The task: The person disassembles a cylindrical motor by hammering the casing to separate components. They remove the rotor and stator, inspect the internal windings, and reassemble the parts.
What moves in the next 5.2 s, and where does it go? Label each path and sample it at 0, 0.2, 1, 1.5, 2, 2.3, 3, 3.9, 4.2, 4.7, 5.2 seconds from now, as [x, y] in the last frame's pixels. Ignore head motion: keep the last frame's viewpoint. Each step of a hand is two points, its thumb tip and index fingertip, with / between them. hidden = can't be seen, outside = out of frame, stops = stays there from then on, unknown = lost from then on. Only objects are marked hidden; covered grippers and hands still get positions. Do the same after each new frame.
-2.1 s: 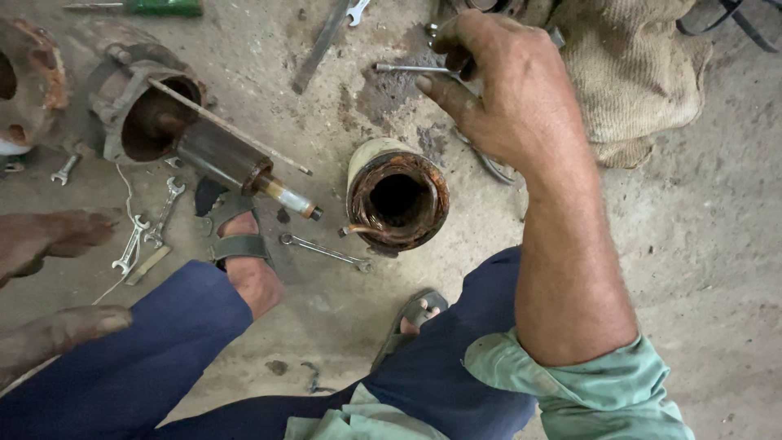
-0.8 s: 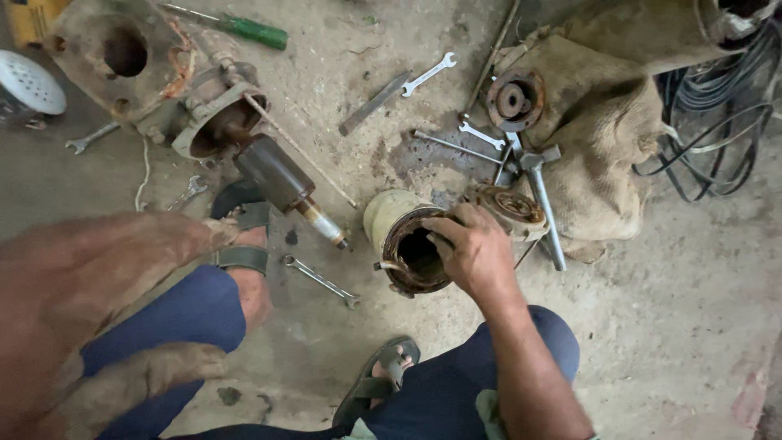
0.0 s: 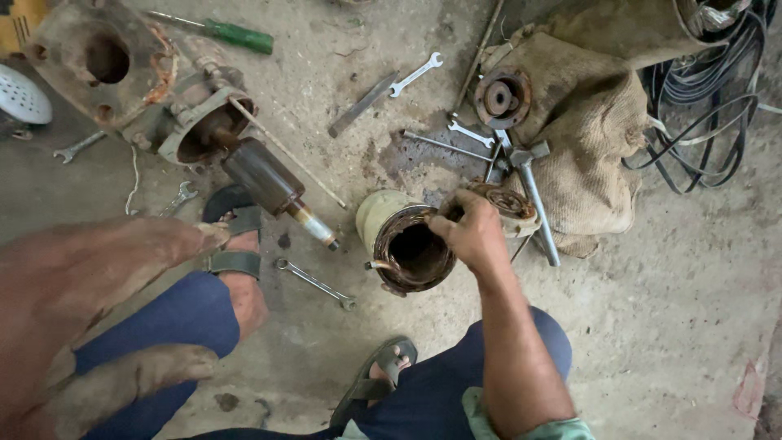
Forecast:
rusty motor end cover with long bolt: [508, 208] [508, 208] [508, 208] [508, 208] [508, 208] [508, 208] [508, 208] [508, 208] [492, 205] [513, 208] [578, 171]
left hand: [198, 370]/[212, 250] [205, 358]/[215, 246] [212, 344]/[227, 229] [221, 312]/[233, 200] [194, 293]/[199, 174] [189, 286]/[184, 170] [197, 317]/[206, 192] [302, 354]/[333, 250] [261, 340]/[291, 228] [224, 331]/[246, 210] [239, 298]/[253, 192]
right hand: [430, 221]/[445, 217] [420, 224]/[442, 218] [523, 162]/[530, 164] [565, 161]/[563, 169] [600, 170]/[595, 180] [590, 166]/[587, 173] [425, 230]/[417, 209] [520, 205]/[542, 189] [495, 225]/[493, 193] [541, 208]/[545, 191] [600, 192]/[605, 177]

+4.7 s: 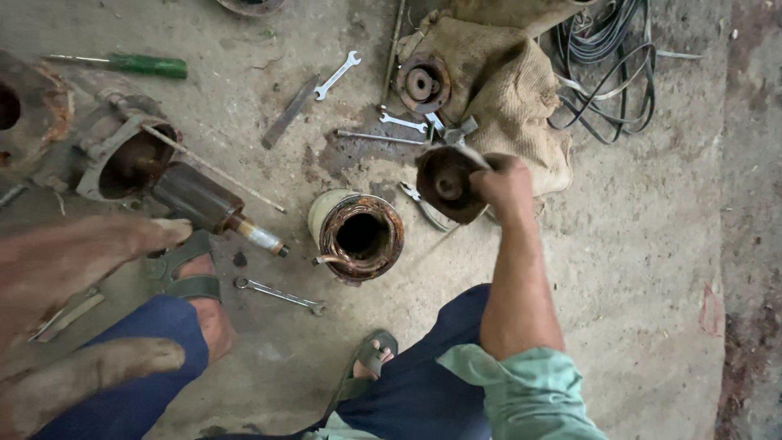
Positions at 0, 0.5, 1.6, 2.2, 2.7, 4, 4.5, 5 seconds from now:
rusty motor end cover with long bolt: [451, 183] [495, 136] [401, 144] [321, 168] [309, 145] [287, 148] [295, 145] [284, 138]
left hand: [170, 349]/[175, 229] [181, 315]/[180, 211] [346, 197]/[320, 162] [306, 173]/[309, 177] [282, 167]/[289, 160] [260, 179]/[258, 149] [260, 175]/[267, 147] [253, 167]/[254, 145]
right hand: [480, 179]/[481, 163] [523, 153]/[525, 139] [417, 144]/[433, 127] [311, 232]/[313, 203] [304, 237]/[296, 204] [355, 181]/[342, 113] [329, 194]/[284, 162] [362, 184]/[324, 149]

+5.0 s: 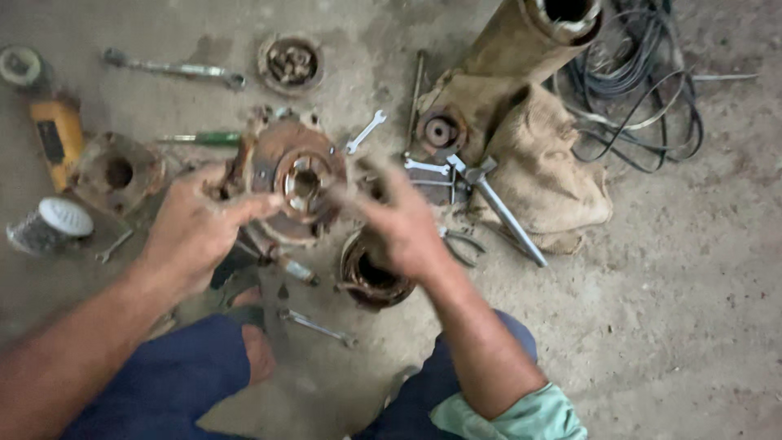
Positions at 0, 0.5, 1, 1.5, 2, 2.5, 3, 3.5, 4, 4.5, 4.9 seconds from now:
cream cylindrical motor stator with copper windings: [375, 271] [375, 271] [375, 271] [375, 271] [375, 271] [375, 271] [375, 271] [375, 271] [375, 271] [372, 271] [401, 256]
rusty motor end cover with long bolt: [293, 178] [242, 162] [239, 159] [209, 152] [299, 203] [353, 183] [462, 161] [489, 177] [473, 173] [517, 184] [567, 197]
left hand: [275, 204]/[278, 188] [228, 185]/[218, 164] [227, 190]/[215, 173] [196, 179]/[181, 159] [286, 248]/[260, 215] [331, 254]/[320, 200] [331, 252]/[343, 160] [247, 305]/[261, 234] [271, 276]/[267, 236] [371, 295]/[408, 271] [372, 273]/[409, 238]
right hand: [370, 216]/[331, 187] [468, 170]/[533, 122] [482, 176]/[523, 137] [398, 191]/[411, 160] [330, 240]/[364, 165] [356, 219]/[363, 170] [543, 202]/[465, 121] [542, 191]/[492, 137] [518, 187]/[481, 141] [566, 223]/[537, 168] [623, 241]/[585, 168]

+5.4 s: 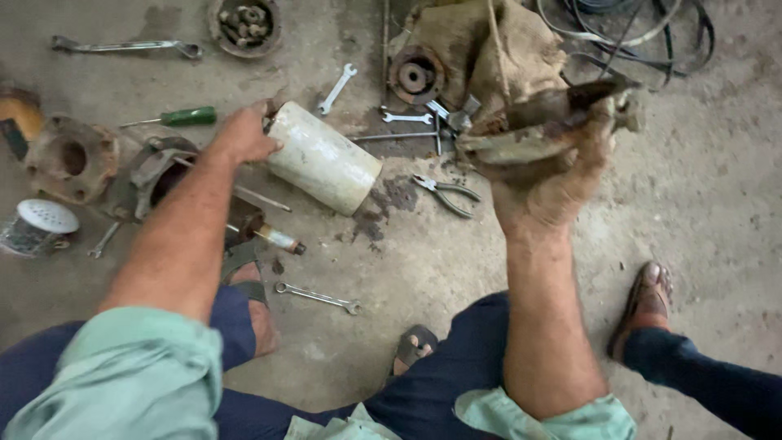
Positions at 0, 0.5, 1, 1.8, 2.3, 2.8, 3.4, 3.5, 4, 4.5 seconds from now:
cream cylindrical motor stator with copper windings: [321, 158] [322, 158] [332, 149] stops
rusty motor end cover with long bolt: [547, 128] [514, 117] [480, 123] [521, 139] [514, 133] [496, 134] [490, 123] [484, 125] stops
left hand: [279, 145]/[271, 110] [283, 142]/[281, 113] [302, 126]/[280, 101] [301, 119]/[287, 94] [302, 125]/[291, 105] [303, 123]/[295, 106] [304, 125]/[287, 98] [304, 126]/[285, 104] [300, 123]/[280, 106] [299, 123]/[277, 109]
right hand: [603, 142]/[561, 98] [571, 120]/[529, 75] [530, 106]/[489, 92] [581, 133]/[528, 118] [569, 121]/[519, 106] [546, 124]/[500, 108] [542, 117]/[500, 88] [531, 113]/[492, 95] [526, 112]/[489, 90] [522, 113]/[482, 99]

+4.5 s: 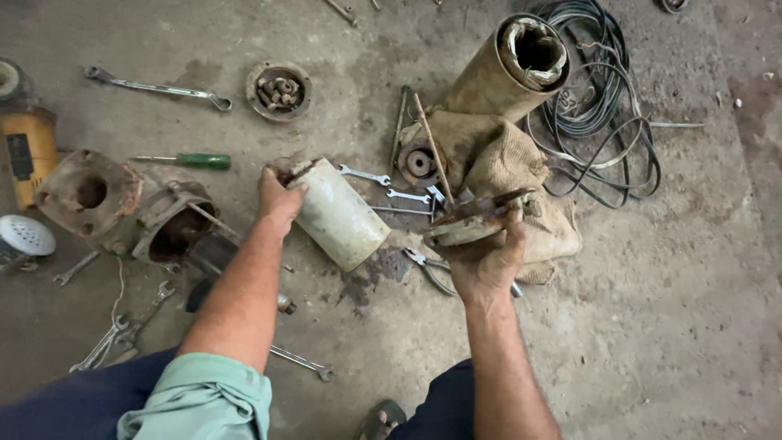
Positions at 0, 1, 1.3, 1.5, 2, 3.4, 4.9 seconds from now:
rusty motor end cover with long bolt: [481, 220] [484, 223] [484, 223] [481, 222] [482, 215] [479, 215] [459, 209]
left hand: [308, 183]/[290, 167] [308, 186]/[297, 165] [308, 185]/[294, 163] [306, 190]/[274, 164] [407, 285]/[392, 240] [299, 258]/[273, 235] [308, 260]/[272, 231]
right hand: [519, 221]/[484, 200] [531, 227]/[486, 201] [527, 225]/[484, 201] [522, 220]/[487, 199] [525, 209]/[485, 186] [520, 211]/[476, 187] [501, 202]/[467, 178]

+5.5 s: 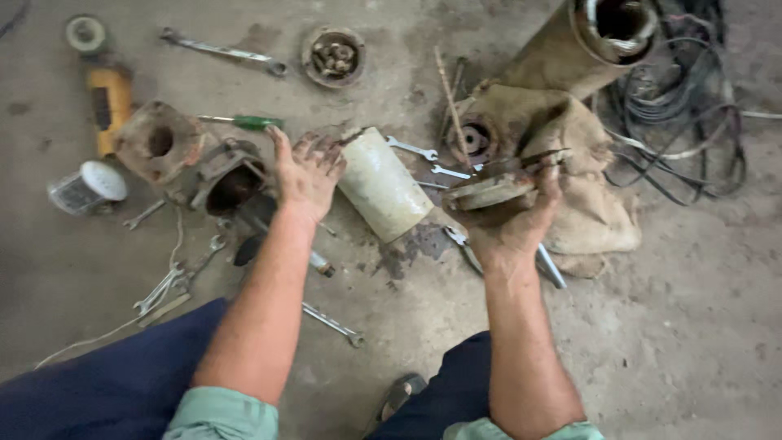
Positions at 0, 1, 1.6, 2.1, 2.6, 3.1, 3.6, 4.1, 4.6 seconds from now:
cream cylindrical motor stator with copper windings: [381, 183] [371, 179] [371, 178] [374, 179] [377, 180] [375, 180] [370, 177] [363, 174] [382, 176]
rusty motor end cover with long bolt: [503, 186] [508, 189] [501, 190] [505, 189] [518, 190] [497, 178] [437, 154] [400, 157] [449, 166]
left hand: [271, 131]/[315, 129] [411, 257]/[393, 219] [402, 277]/[394, 216] [397, 284]/[396, 220] [397, 288]/[396, 225] [401, 285]/[401, 224] [409, 285]/[405, 222] [407, 268]/[416, 238] [404, 274]/[416, 221]
right hand: [551, 177]/[507, 154] [556, 183]/[518, 170] [547, 186]/[513, 169] [552, 184]/[512, 166] [560, 184]/[529, 165] [543, 167]/[509, 146] [476, 135]/[438, 130] [429, 132]/[404, 144] [489, 148]/[458, 130]

